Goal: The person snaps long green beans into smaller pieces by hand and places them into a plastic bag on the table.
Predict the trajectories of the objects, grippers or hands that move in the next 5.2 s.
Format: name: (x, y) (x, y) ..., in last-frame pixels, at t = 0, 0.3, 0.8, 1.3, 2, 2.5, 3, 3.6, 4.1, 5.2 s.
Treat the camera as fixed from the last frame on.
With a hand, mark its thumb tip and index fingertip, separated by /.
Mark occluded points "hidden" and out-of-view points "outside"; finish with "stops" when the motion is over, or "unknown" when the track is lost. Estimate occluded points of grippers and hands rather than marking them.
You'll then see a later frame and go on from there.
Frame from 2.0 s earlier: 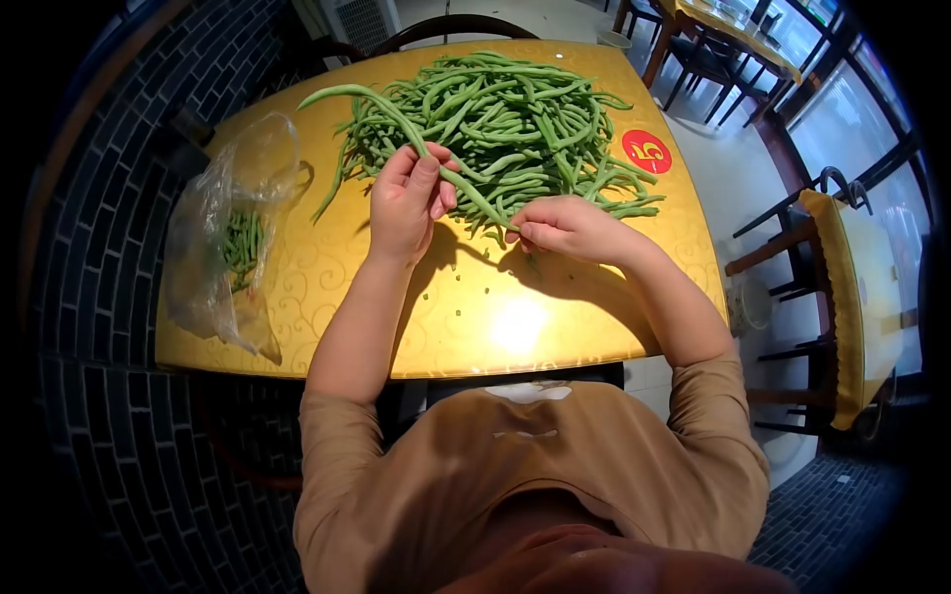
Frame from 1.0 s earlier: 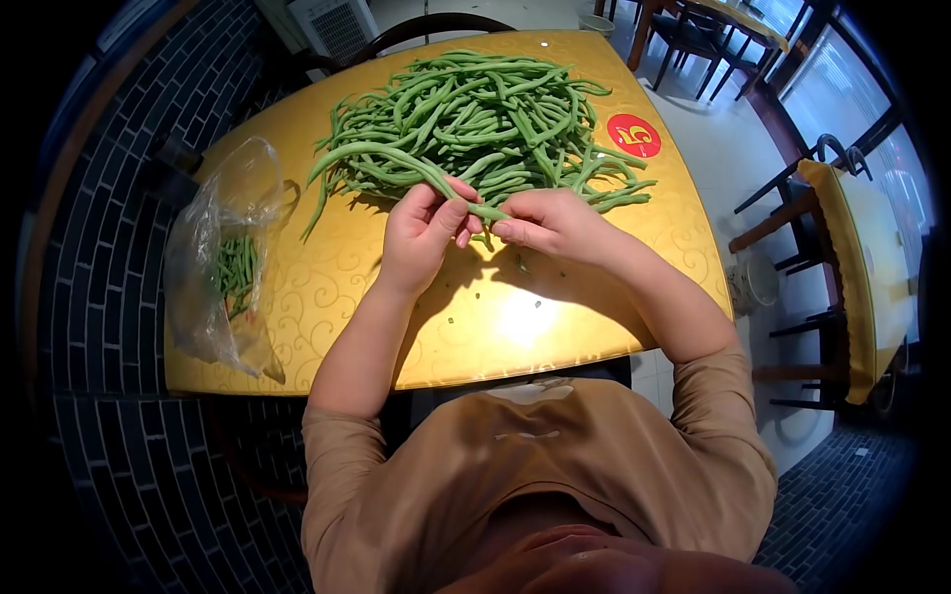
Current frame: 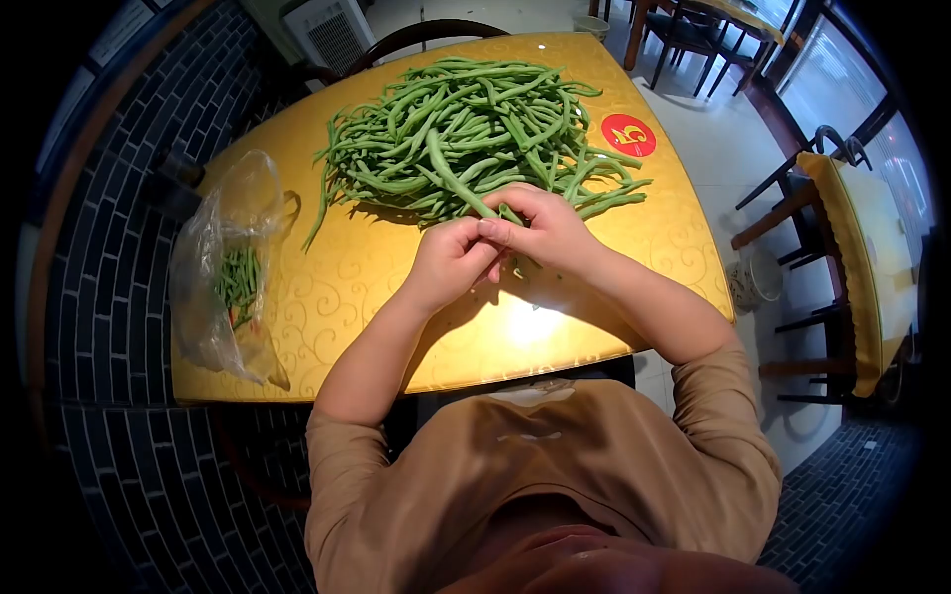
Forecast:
long green bean: (470, 198) (478, 193) (469, 226) (506, 241) (546, 243) (548, 252) (529, 196) (506, 39) (505, 207) (516, 207)
straight green bean: hidden hidden hidden hidden hidden hidden hidden (446, 34) (425, 190) (494, 247)
left hand: (501, 239)/(506, 250) (448, 207)/(450, 198) (448, 211)/(457, 193) (495, 260)/(512, 237) (491, 238)/(497, 210) (489, 254)/(491, 245) (478, 228)/(472, 231) (452, 205)/(452, 194) (420, 187)/(425, 182) (495, 232)/(511, 207)
right hand: (486, 227)/(482, 209) (494, 222)/(477, 223) (489, 238)/(476, 260) (497, 203)/(492, 222) (508, 234)/(500, 239) (506, 247)/(511, 261) (504, 147)/(496, 151) (482, 64)/(480, 52) (476, 238)/(489, 234) (493, 210)/(503, 203)

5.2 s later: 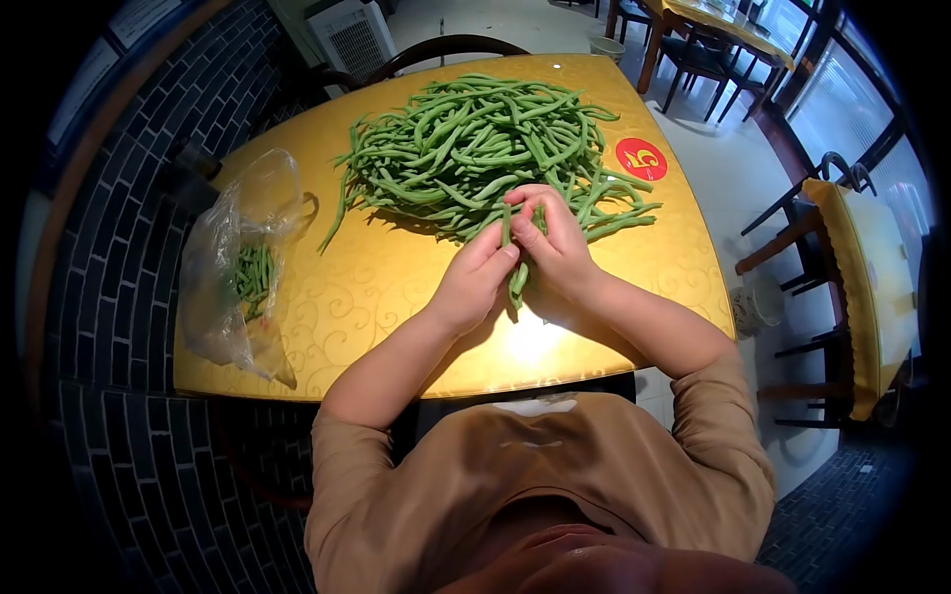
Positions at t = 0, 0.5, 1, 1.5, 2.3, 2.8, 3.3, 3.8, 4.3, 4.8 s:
long green bean: (536, 223) (490, 226) hidden hidden hidden hidden hidden hidden hidden hidden
straight green bean: (513, 260) (486, 229) hidden hidden hidden hidden hidden hidden hidden hidden
green bean: hidden hidden hidden hidden (474, 224) (467, 221) (493, 234) (495, 222) (571, 260) hidden
left hand: (515, 246)/(530, 223) (476, 253)/(488, 234) (238, 277)/(224, 274) (492, 247)/(489, 242) (491, 234)/(497, 222) (488, 231)/(496, 220) (500, 242)/(496, 227) (499, 232)/(512, 235) (543, 280)/(548, 289) (515, 249)/(516, 255)
right hand: (514, 225)/(523, 218) (510, 244)/(510, 191) (535, 213)/(532, 196) (602, 219)/(584, 216) (547, 245)/(539, 245) (549, 248)/(538, 240) (544, 231)/(545, 231) (535, 304)/(533, 296) (555, 227)/(547, 237) (585, 222)/(572, 213)

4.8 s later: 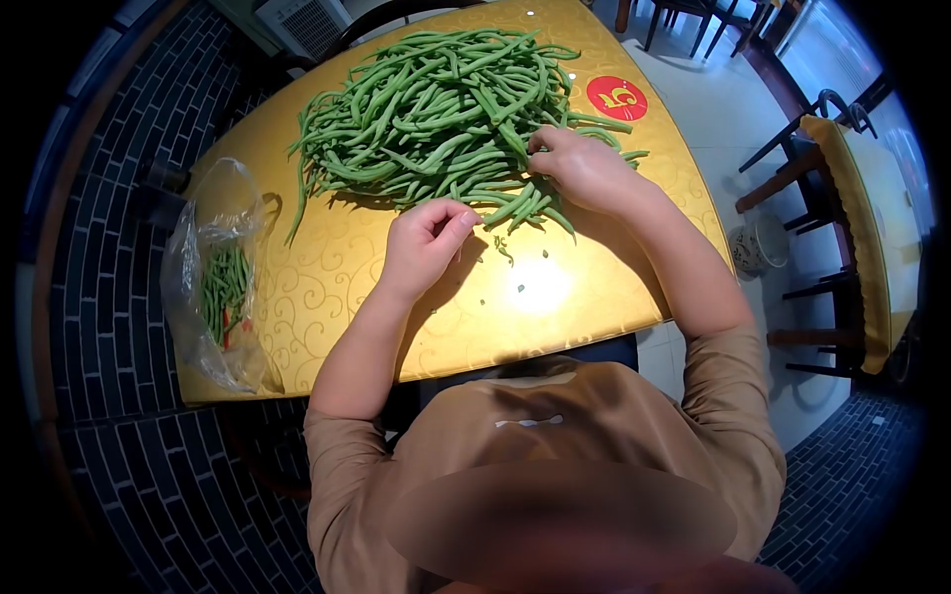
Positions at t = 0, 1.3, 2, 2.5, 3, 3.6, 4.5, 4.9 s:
green bean: hidden (418, 195) (444, 204) (442, 202) (571, 127) (553, 159) (528, 206) (553, 171)
long curled green bean: hidden hidden hidden hidden hidden (517, 177) (365, 190) (378, 199)
left hand: (471, 217)/(475, 222) (414, 196)/(415, 184) (429, 200)/(430, 188) (452, 208)/(454, 196) (488, 234)/(467, 177) (475, 220)/(474, 199) (404, 191)/(408, 181) (417, 195)/(417, 185)
right hand: (552, 174)/(537, 167) (504, 222)/(497, 224) (497, 204)/(498, 204) (488, 299)/(487, 286) (542, 146)/(556, 141) (563, 147)/(547, 138) (507, 224)/(493, 210) (515, 186)/(512, 182)

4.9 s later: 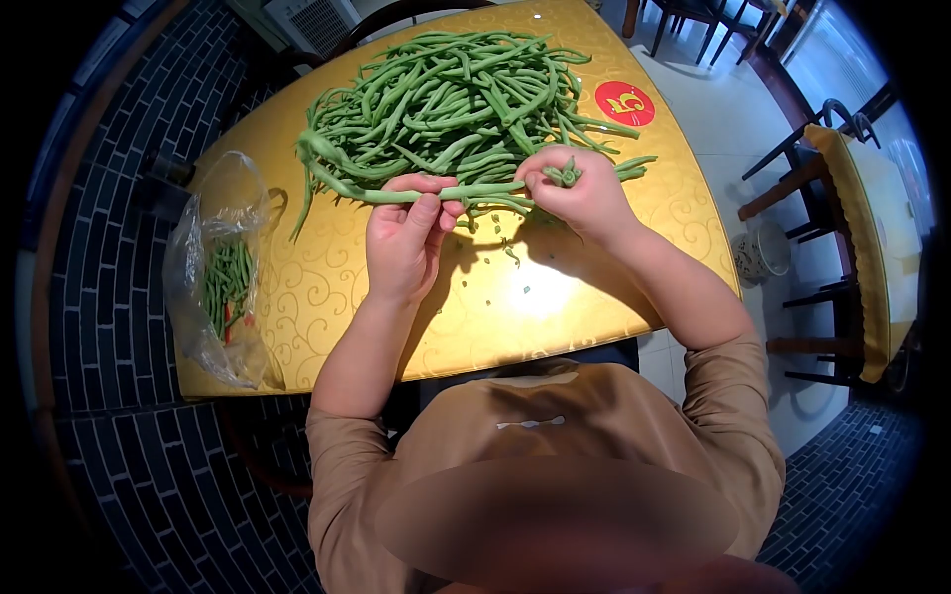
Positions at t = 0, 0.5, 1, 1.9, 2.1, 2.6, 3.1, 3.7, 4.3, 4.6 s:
green bean: (563, 174) (535, 186) (515, 302) (507, 244) (521, 244) (523, 207) (517, 237) (541, 227) (565, 218) (563, 227)
long curled green bean: (389, 196) (420, 200) (416, 171) (425, 231) (453, 195) (515, 264) (519, 293) (609, 221) (595, 264) (591, 272)
green bean: (627, 165) (627, 165) (627, 165) (627, 165) (627, 165) (627, 165) (627, 165) (580, 194) (531, 225) (531, 233)
left hand: (429, 193)/(429, 184) (458, 206)/(459, 191) (471, 212)/(478, 215) (468, 208)/(469, 200) (469, 212)/(476, 193) (502, 240)/(499, 241) (496, 252)/(495, 243) (482, 228)/(477, 226) (494, 242)/(497, 224) (490, 247)/(495, 235)
right hand: (526, 188)/(523, 183) (502, 212)/(508, 207) (508, 305)/(501, 290) (483, 264)/(482, 250) (498, 269)/(496, 248) (504, 230)/(503, 210) (508, 254)/(510, 234) (599, 198)/(594, 177) (578, 237)/(574, 214) (580, 243)/(574, 220)

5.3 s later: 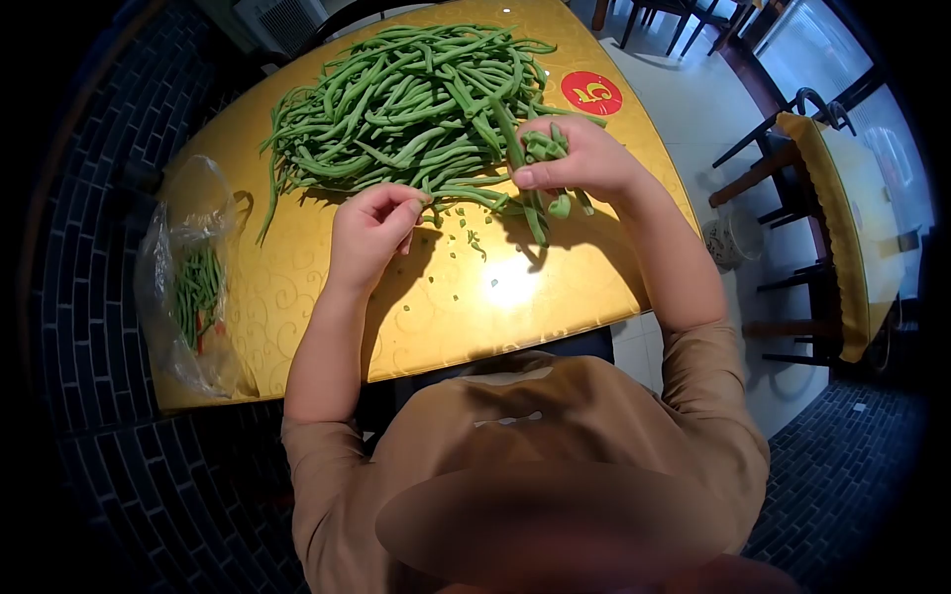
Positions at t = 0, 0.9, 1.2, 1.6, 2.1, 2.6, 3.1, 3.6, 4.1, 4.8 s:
green bean: (545, 146) (473, 215) (479, 201) (481, 197) (478, 196) (268, 266) hidden hidden hidden hidden
long curled green bean: (560, 205) (491, 254) (504, 233) (490, 233) (485, 220) (271, 273) hidden hidden hidden hidden
green bean: (520, 169) (428, 212) (432, 210) (475, 258) (464, 216) (243, 259) hidden hidden hidden hidden
long green bean: hidden hidden hidden hidden hidden hidden hidden hidden (423, 98) (332, 175)
left hand: (417, 206)/(424, 205) (419, 199)/(425, 186) (403, 190)/(409, 179) (463, 271)/(473, 260) (445, 237)/(429, 172) (458, 236)/(463, 204) (425, 223)/(448, 207) (409, 201)/(408, 201) (399, 193)/(399, 176) (315, 169)/(334, 160)
right hand: (517, 184)/(525, 172) (447, 241)/(436, 230) (456, 229)/(447, 222) (456, 218)/(455, 214) (444, 199)/(443, 182) (242, 265)/(251, 266) (206, 270)/(207, 249) (460, 167)/(448, 149) (457, 141)/(442, 122) (434, 208)/(429, 222)

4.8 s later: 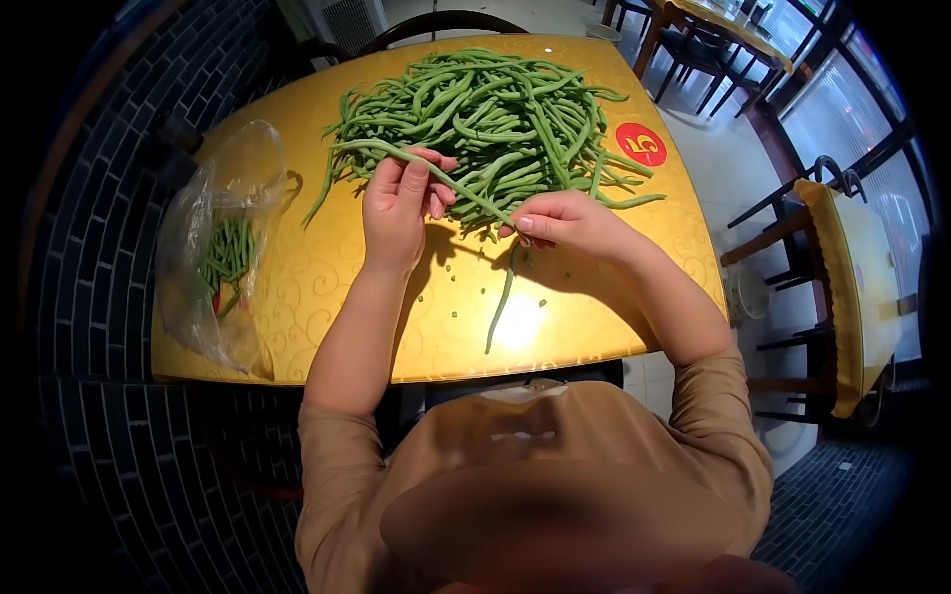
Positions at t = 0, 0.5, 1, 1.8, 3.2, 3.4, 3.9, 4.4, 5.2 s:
long green bean: (426, 168) (428, 174) (448, 182) (483, 185) (523, 227) (530, 233) (525, 237) (530, 223) hidden
left hand: (415, 157)/(432, 154) (419, 160)/(425, 153) (433, 168)/(437, 160) (517, 227)/(500, 169) (505, 226)/(507, 221) (515, 236)/(519, 227) (510, 240)/(514, 238) (484, 218)/(479, 220) (468, 213)/(468, 206)
right hand: (517, 220)/(505, 233) (529, 219)/(526, 218) (533, 192)/(526, 185) (521, 213)/(517, 206) (525, 242)/(529, 235) (524, 246)/(528, 248) (522, 256)/(532, 263) (540, 272)/(533, 265) (533, 255)/(522, 245)

